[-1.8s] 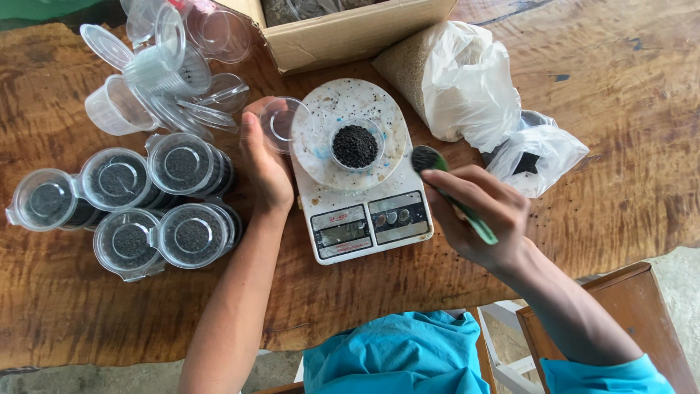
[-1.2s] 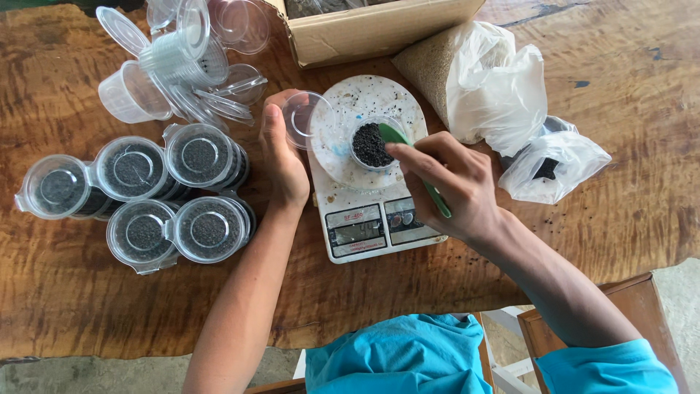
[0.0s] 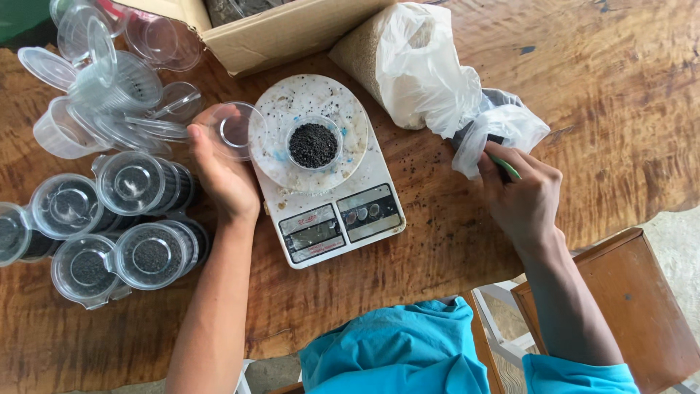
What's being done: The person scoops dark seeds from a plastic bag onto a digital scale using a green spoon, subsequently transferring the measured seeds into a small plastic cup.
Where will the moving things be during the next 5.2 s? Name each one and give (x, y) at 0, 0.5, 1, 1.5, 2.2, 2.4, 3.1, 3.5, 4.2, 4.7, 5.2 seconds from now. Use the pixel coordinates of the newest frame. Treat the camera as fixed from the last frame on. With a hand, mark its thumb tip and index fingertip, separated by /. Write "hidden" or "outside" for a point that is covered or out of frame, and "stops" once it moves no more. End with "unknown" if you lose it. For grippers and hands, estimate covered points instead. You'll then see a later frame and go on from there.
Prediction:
green plastic spoon: (503, 165) (504, 170) (509, 180) (452, 195) (345, 161) (365, 166) (523, 179) (500, 163) (471, 163) stops
clear plastic cup with hinged lid: (314, 144) (314, 144) (314, 144) (314, 144) (314, 144) (314, 144) (314, 144) (314, 144) (314, 144) (315, 147) (318, 167)
left hand: (190, 129)/(230, 107) (190, 130)/(228, 107) (188, 132)/(227, 111) (189, 134)/(224, 112) (190, 130)/(225, 111) (190, 131)/(227, 110) (189, 132)/(227, 111) (190, 133)/(226, 111) (191, 137)/(230, 116) (262, 174)/(285, 118) (288, 158)/(288, 129)
right hand: (487, 149)/(483, 149) (487, 154)/(482, 147) (491, 174)/(492, 163) (434, 191)/(431, 177) (353, 156)/(319, 146) (364, 161)/(341, 149) (504, 171)/(499, 168) (488, 160)/(491, 150) (349, 194)/(372, 139) (317, 179)/(322, 99) (319, 199)/(332, 132)

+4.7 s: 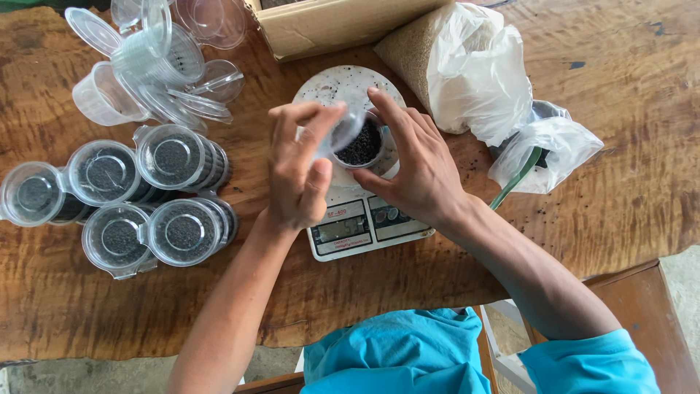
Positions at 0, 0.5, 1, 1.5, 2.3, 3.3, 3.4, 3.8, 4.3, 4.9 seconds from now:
clear plastic cup with hinged lid: (357, 140) (359, 161) (363, 171) (369, 175) (385, 189) (379, 181) (378, 181) (382, 183) (385, 181) (389, 157)
left hand: (318, 162)/(341, 107) (342, 148)/(344, 118) (347, 145)/(344, 140) (357, 150)/(363, 154) (371, 161)/(373, 155) (358, 151)/(343, 187) (360, 150)/(342, 186) (365, 156)/(349, 189) (355, 156)/(342, 186) (263, 158)/(290, 176)
right hand: (354, 173)/(376, 92) (358, 193)/(384, 127) (360, 204)/(381, 130) (391, 153)/(371, 133) (394, 153)/(368, 152) (360, 213)/(368, 139) (362, 210)/(368, 137) (391, 167)/(364, 145) (363, 197)/(370, 136) (360, 196)/(380, 123)

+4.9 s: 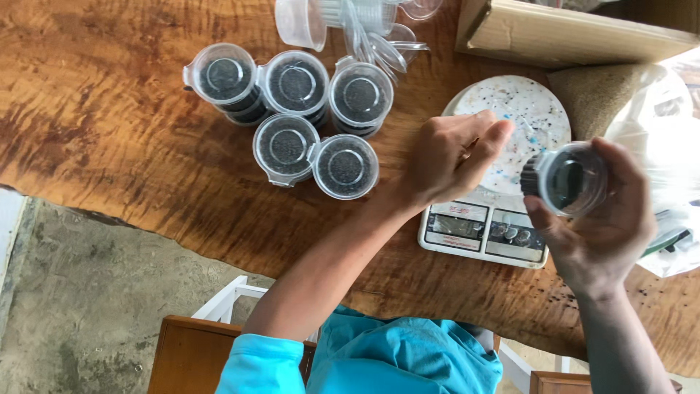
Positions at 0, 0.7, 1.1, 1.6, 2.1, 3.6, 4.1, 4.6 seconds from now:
clear plastic cup with hinged lid: (571, 181) (218, 171) (204, 168) (220, 163) (235, 158) stops
clear plastic cup with hinged lid: hidden hidden hidden hidden hidden hidden (420, 9) (519, 130)
left hand: (503, 130)/(484, 158) (488, 128)/(483, 128) (492, 126)/(488, 123) (491, 128)/(488, 123) (475, 125)/(465, 136) (473, 102)/(471, 70) (466, 97)/(473, 65) (463, 81)/(481, 83)
right hand: (531, 204)/(596, 146) (228, 214)/(193, 120) (229, 156)/(178, 116) (226, 159)/(194, 134) (376, 3)/(383, 23) (404, 19)/(425, 32) (437, 33)/(438, 31) (548, 142)/(534, 143)

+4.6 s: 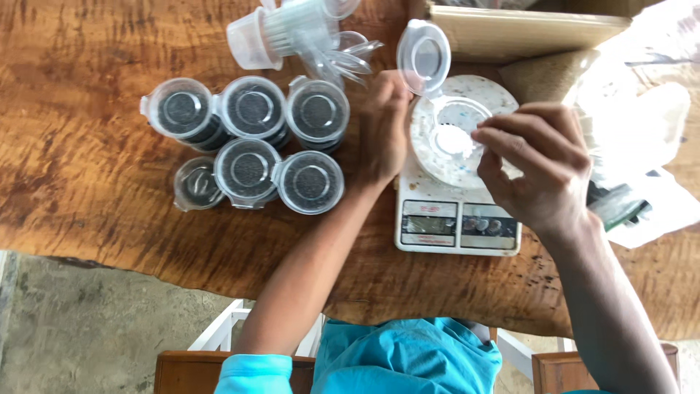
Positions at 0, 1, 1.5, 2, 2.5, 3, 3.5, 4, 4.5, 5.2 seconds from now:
green plastic spoon: (623, 217) (623, 217) (602, 224) (613, 229) (602, 247) (598, 257) (593, 258) (603, 265) (626, 285) (519, 184)
clear plastic cup with hinged lid: (457, 126) (490, 137) (475, 135) (476, 135) (476, 136) (476, 135) (476, 136) (478, 136) (482, 138) (487, 140)
plastic bag of dark seeds: (640, 208) (640, 208) (640, 208) (640, 208) (605, 221) (612, 222) (619, 222) (639, 223) stops
left hand: (399, 87)/(420, 86) (448, 102)/(442, 98) (442, 96)/(434, 96) (443, 96)/(434, 96) (442, 95)/(433, 95) (442, 95)/(434, 95) (442, 96)/(435, 95) (444, 96)/(436, 96) (446, 98)/(439, 96) (450, 99)/(443, 100)
right hand: (486, 133)/(473, 136) (631, 248)/(665, 228) (630, 224)/(634, 224) (645, 228)/(645, 223) (628, 251)/(634, 248) (622, 258)/(626, 253) (617, 249)/(621, 246) (626, 255)/(629, 250) (641, 279)/(646, 274) (539, 184)/(539, 176)

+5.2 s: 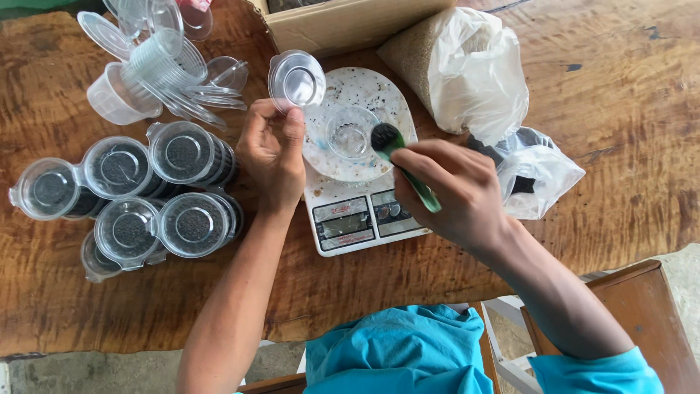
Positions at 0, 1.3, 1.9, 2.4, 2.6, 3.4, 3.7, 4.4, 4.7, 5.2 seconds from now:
green plastic spoon: (405, 165) (558, 154) (518, 165) (549, 153) (569, 195) (499, 194) (503, 198) (511, 205) (524, 221) (448, 187)
plastic bag of dark seeds: (527, 170) (509, 172) (479, 174) (506, 160) stops
right hand: (397, 168)/(387, 163) (480, 201)/(551, 151) (456, 201)/(511, 161) (484, 187)/(539, 148) (531, 203)/(550, 189) (495, 200)/(489, 179) (495, 191)/(494, 182) (500, 198)/(499, 190) (509, 219)/(507, 213) (436, 185)/(431, 181)

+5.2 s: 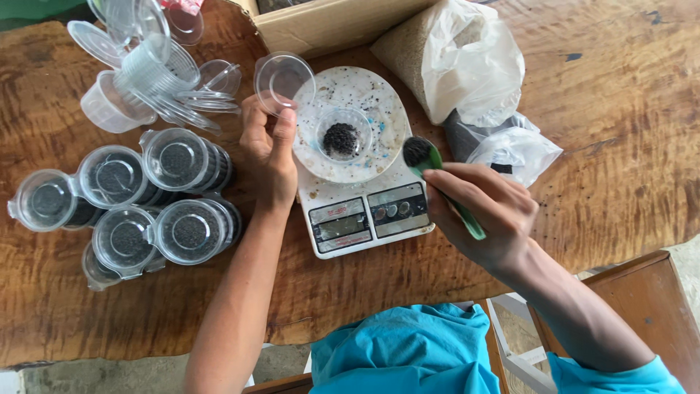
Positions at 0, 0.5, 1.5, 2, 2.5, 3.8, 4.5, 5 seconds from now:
green plastic spoon: (441, 186) (364, 161) (515, 193) (514, 197) (519, 207) (380, 153) (541, 211) (515, 191)
left hand: (284, 109)/(292, 109) (289, 112)/(296, 109) (295, 110)/(300, 109) stops
right hand: (429, 184)/(424, 180) (377, 159)/(350, 155) (503, 185)/(497, 182) (503, 185)/(498, 173) (503, 201)/(501, 191) (389, 148)/(360, 142) (526, 202)/(518, 202) (508, 176)/(501, 169)

